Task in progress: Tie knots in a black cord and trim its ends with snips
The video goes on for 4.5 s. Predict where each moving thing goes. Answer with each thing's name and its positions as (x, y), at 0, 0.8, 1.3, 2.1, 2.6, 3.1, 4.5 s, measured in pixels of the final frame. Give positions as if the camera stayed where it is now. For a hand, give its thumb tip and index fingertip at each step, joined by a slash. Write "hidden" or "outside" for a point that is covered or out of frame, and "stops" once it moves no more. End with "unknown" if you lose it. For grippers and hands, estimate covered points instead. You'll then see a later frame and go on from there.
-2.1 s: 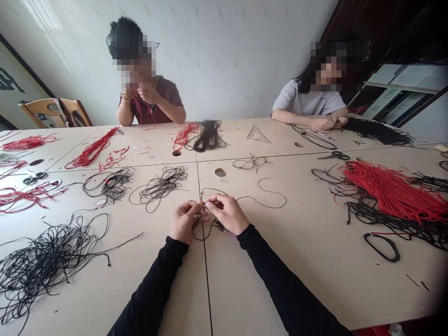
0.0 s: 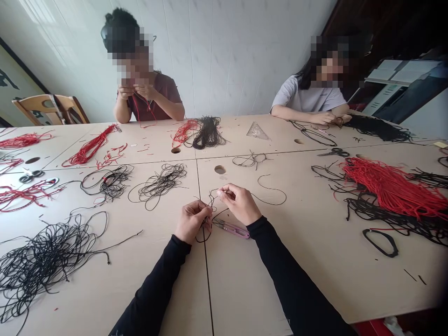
left hand: (215, 208)/(209, 215) (216, 207)/(210, 215) (208, 202)/(204, 209) (208, 202)/(204, 208) (208, 205)/(204, 210) (210, 205)/(205, 210) (208, 202)/(204, 209)
right hand: (219, 193)/(218, 196) (211, 196)/(211, 200) (213, 194)/(211, 204) (209, 199)/(203, 196) (211, 201)/(207, 205) (211, 204)/(208, 206) (210, 198)/(209, 198)

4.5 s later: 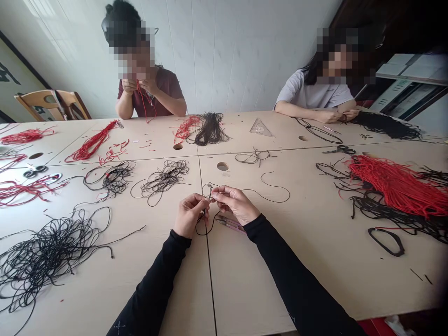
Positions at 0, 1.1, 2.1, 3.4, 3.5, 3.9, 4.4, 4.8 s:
left hand: (211, 198)/(207, 205) (209, 196)/(207, 200) (206, 194)/(205, 197) (198, 190)/(198, 193) (201, 192)/(201, 193) (211, 197)/(206, 201) (206, 194)/(202, 198) (204, 194)/(199, 197)

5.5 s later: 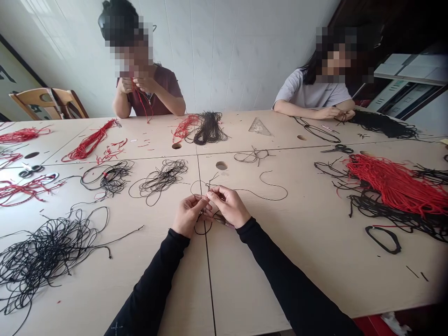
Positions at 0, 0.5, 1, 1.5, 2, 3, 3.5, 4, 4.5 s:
left hand: (212, 197)/(208, 202) (204, 192)/(204, 199) (208, 193)/(205, 199) (210, 197)/(206, 201) (205, 192)/(204, 198) (211, 202)/(209, 210) (211, 196)/(209, 200) (207, 193)/(204, 198) (207, 193)/(205, 199)
right hand: (208, 193)/(208, 199) (209, 196)/(206, 198) (208, 195)/(206, 198) (209, 192)/(208, 198) (210, 195)/(208, 200) (206, 195)/(203, 197) (212, 188)/(211, 191) (208, 193)/(210, 196) (206, 195)/(208, 197)

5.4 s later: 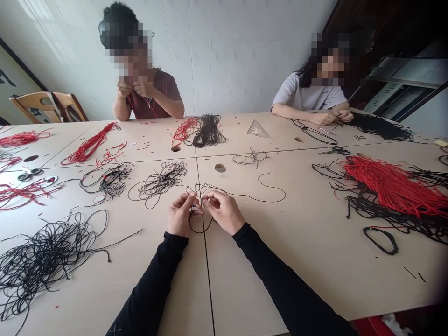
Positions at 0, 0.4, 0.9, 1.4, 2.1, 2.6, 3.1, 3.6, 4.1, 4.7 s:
left hand: (199, 193)/(196, 197) (204, 195)/(202, 198) (208, 197)/(204, 199) (207, 197)/(195, 194) (206, 197)/(202, 198) (206, 197)/(202, 197) (208, 198)/(202, 196) (206, 197)/(201, 199) (200, 194)/(196, 196) (186, 191)/(182, 194)
right hand: (204, 200)/(205, 201) (209, 192)/(207, 194) (207, 194)/(205, 196) (206, 196)/(202, 199) (206, 197)/(205, 197) (206, 196)/(205, 197) (206, 196)/(206, 198) (206, 197)/(205, 198) (210, 190)/(213, 204) (217, 187)/(221, 198)

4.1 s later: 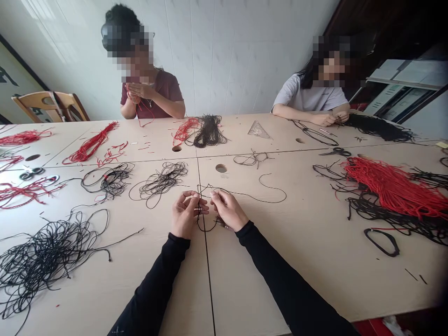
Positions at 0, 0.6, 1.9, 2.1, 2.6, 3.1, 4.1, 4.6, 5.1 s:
left hand: (200, 194)/(197, 196) (187, 191)/(182, 194) (210, 199)/(206, 202) (209, 198)/(206, 203) (202, 194)/(199, 198) (198, 193)/(195, 197) (211, 199)/(206, 204) (202, 195)/(202, 200) (202, 195)/(199, 201)
right hand: (211, 191)/(214, 204) (218, 187)/(222, 198) (208, 193)/(209, 199) stops

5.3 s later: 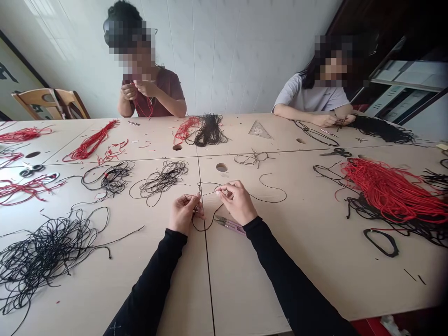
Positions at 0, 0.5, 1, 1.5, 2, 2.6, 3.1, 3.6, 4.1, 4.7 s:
thin black cord: (202, 197) (214, 203) (209, 201) (208, 199) (206, 198) (206, 198) (202, 198) (209, 201) (205, 199) (202, 198)
left hand: (204, 194)/(198, 202) (219, 205)/(214, 212) (214, 201)/(210, 209) (211, 198)/(208, 204) (209, 196)/(207, 204) (209, 195)/(206, 203) (205, 195)/(199, 200) (211, 203)/(207, 208) (207, 197)/(203, 203) (201, 193)/(200, 197)
right hand: (219, 192)/(216, 192) (219, 188)/(216, 182) (212, 195)/(205, 192) (214, 194)/(206, 195) (211, 197)/(210, 192) (210, 200)/(208, 197) (210, 198)/(205, 191) (221, 188)/(217, 188) (220, 189)/(216, 180) (204, 200)/(208, 209)

